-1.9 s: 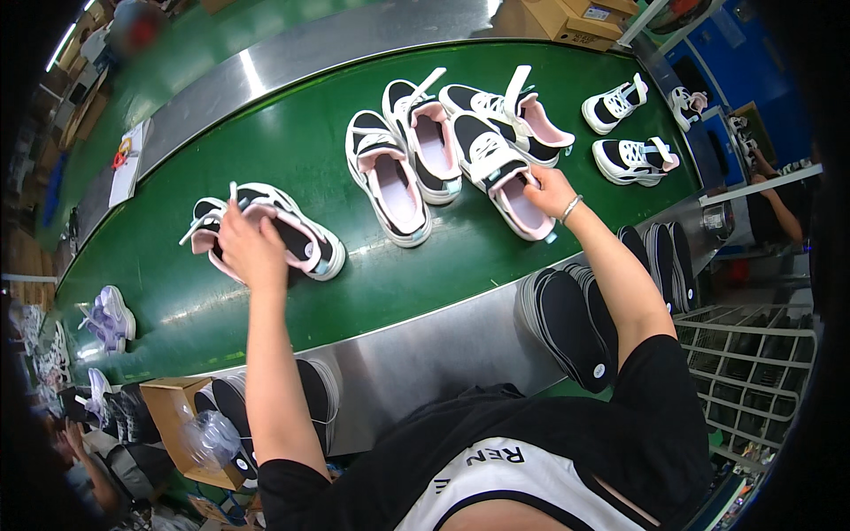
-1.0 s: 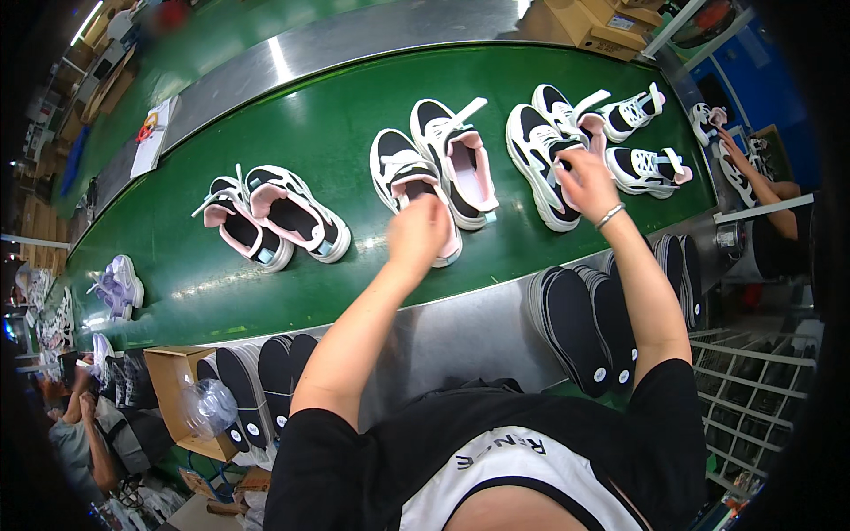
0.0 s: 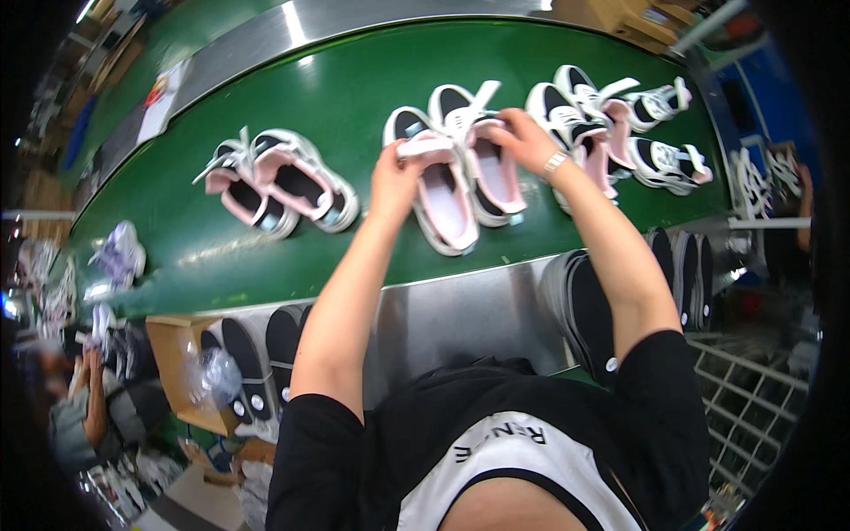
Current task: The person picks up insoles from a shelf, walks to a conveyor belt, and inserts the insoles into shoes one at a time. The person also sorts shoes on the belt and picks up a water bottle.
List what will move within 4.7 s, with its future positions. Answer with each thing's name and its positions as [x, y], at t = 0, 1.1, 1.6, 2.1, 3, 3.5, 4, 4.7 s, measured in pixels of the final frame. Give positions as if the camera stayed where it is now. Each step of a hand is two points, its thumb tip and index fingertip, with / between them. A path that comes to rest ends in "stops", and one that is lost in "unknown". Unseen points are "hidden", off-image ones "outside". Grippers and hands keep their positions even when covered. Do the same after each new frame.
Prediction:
black and white sneaker with pink lining: [433, 182] [441, 184] [441, 184] [432, 179] [433, 193] [439, 194] stops
clear plastic water bottle: [212, 378] [176, 370] [469, 313] [534, 318] stops
black insole: [592, 316] [604, 324] [610, 313] [575, 294] [501, 219] [464, 201] [461, 197] [466, 207]
left hand: [427, 154]/[419, 144] [183, 396]/[186, 391] [462, 357]/[455, 354] [446, 207]/[406, 187] [450, 174]/[439, 174] [442, 199]/[431, 160] [442, 203]/[425, 168] [439, 201]/[444, 168]
right hand: [492, 130]/[499, 119] [602, 316]/[619, 299] [594, 330]/[617, 304] [581, 295]/[587, 285] [470, 211]/[472, 204] [481, 229]/[482, 228] [478, 233]/[473, 230] [494, 256]/[489, 248]

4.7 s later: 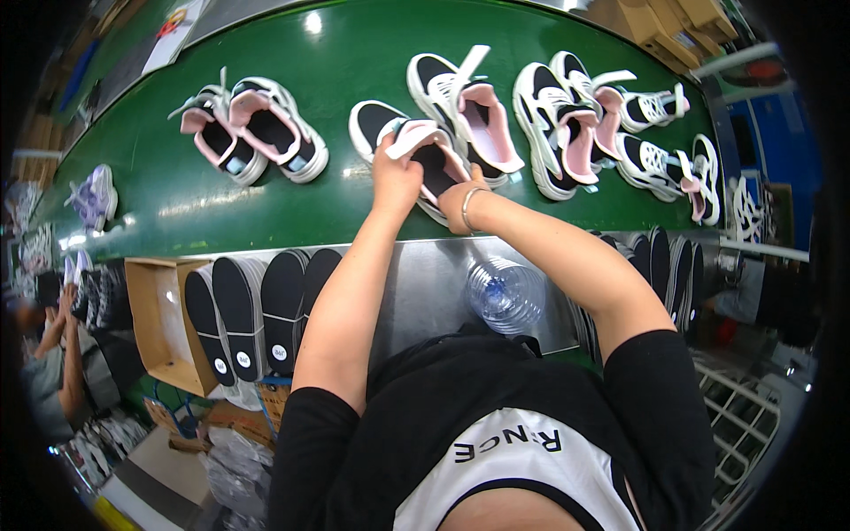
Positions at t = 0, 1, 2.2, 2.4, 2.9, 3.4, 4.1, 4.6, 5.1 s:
black and white sneaker with pink lining: [414, 161] [360, 153] stops
black and white sneaker with pink lining: [465, 118] [478, 137] [468, 135] [468, 135] [468, 135] [484, 154] [481, 156] [479, 158] [472, 160]
black insole: [434, 170] [364, 164] stops
black insole: hidden [656, 285] [603, 236] [604, 234] [566, 202] [548, 199] [500, 165] [493, 161] [487, 161]
left hand: [408, 163]/[415, 131] [509, 189]/[509, 174] [589, 243]/[593, 239] [591, 240]/[594, 235] [590, 197]/[580, 180] [491, 122]/[472, 120] [475, 125]/[460, 130] [476, 130]/[461, 134] [473, 133]/[458, 133]
right hand: [461, 224]/[457, 217] [640, 317]/[656, 309] [593, 290]/[610, 269] [595, 289]/[611, 266] [580, 244]/[582, 241] [545, 193]/[554, 201] [520, 196]/[521, 178] [507, 188]/[504, 185] [491, 186]/[487, 175]

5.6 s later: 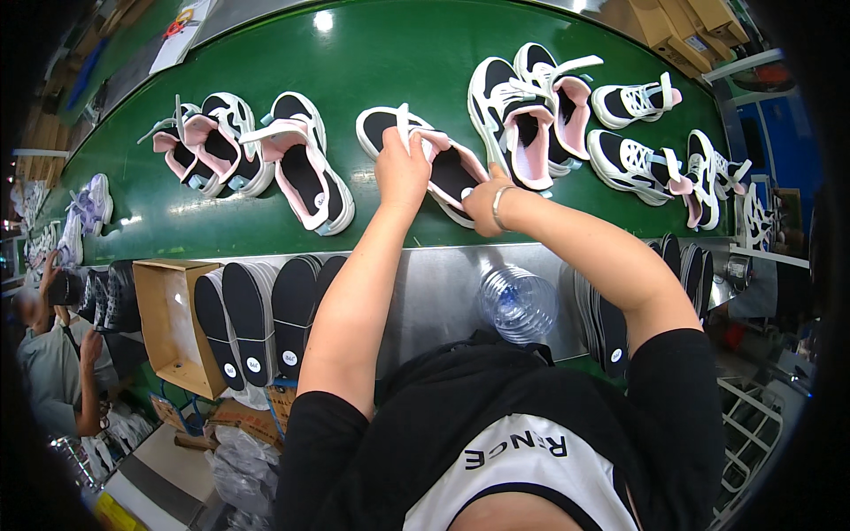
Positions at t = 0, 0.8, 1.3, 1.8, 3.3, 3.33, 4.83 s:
black and white sneaker with pink lining: [425, 165] [393, 142] stops
black and white sneaker with pink lining: [510, 125] [509, 121] [515, 155] [500, 158] [495, 163] stops
black insole: [452, 178] [402, 150] stops
black insole: hidden [615, 289] [630, 267] [549, 194] [515, 166] stops
left hand: [418, 134]/[405, 137] [531, 199]/[532, 177] [524, 136]/[508, 123] [527, 132]/[506, 135] [509, 170]/[490, 133] [509, 169]/[490, 133] [501, 167]/[495, 137]
right hand: [489, 225]/[487, 219] [599, 316]/[624, 296] [625, 300]/[640, 290] [532, 192]/[531, 188] [502, 189]/[503, 167] [503, 188]/[505, 168] [502, 179]/[498, 170]

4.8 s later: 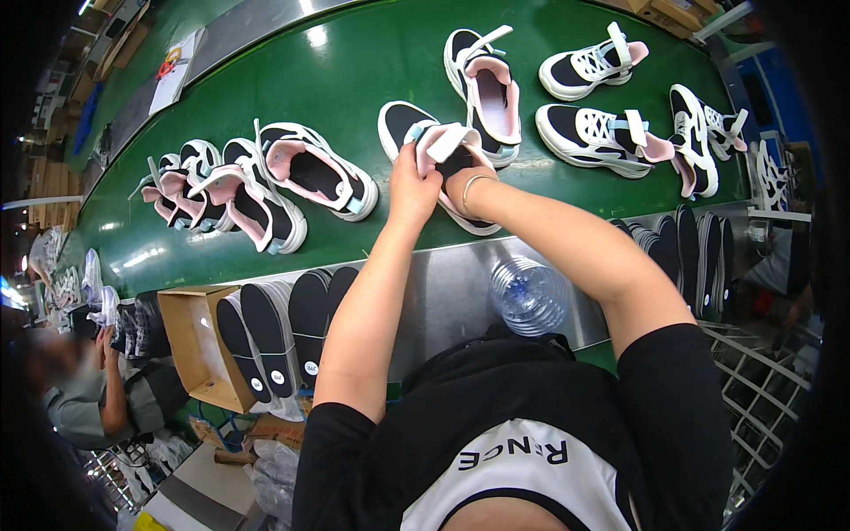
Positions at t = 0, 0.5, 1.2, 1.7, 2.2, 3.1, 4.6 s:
black and white sneaker with pink lining: [437, 166] [437, 163] [377, 158] stops
black and white sneaker with pink lining: [483, 96] [483, 96] [483, 96] [497, 132] [491, 159] [487, 166] [446, 135]
black insole: [456, 163] [459, 175] [371, 153] [374, 167] stops
black insole: hidden hidden [656, 283] [688, 248] [531, 196] [501, 167] [453, 159]
left hand: [431, 171]/[420, 141] [431, 170]/[421, 142] [412, 139]/[387, 112] [541, 186]/[534, 161] [508, 136]/[487, 129] [496, 139]/[474, 134] [531, 151]/[515, 118]
right hand: [439, 182]/[439, 172] [486, 231]/[480, 219] [666, 291]/[679, 279] [684, 280]/[691, 276] [538, 191]/[543, 186] [523, 187]/[522, 185] [659, 146]/[659, 127]

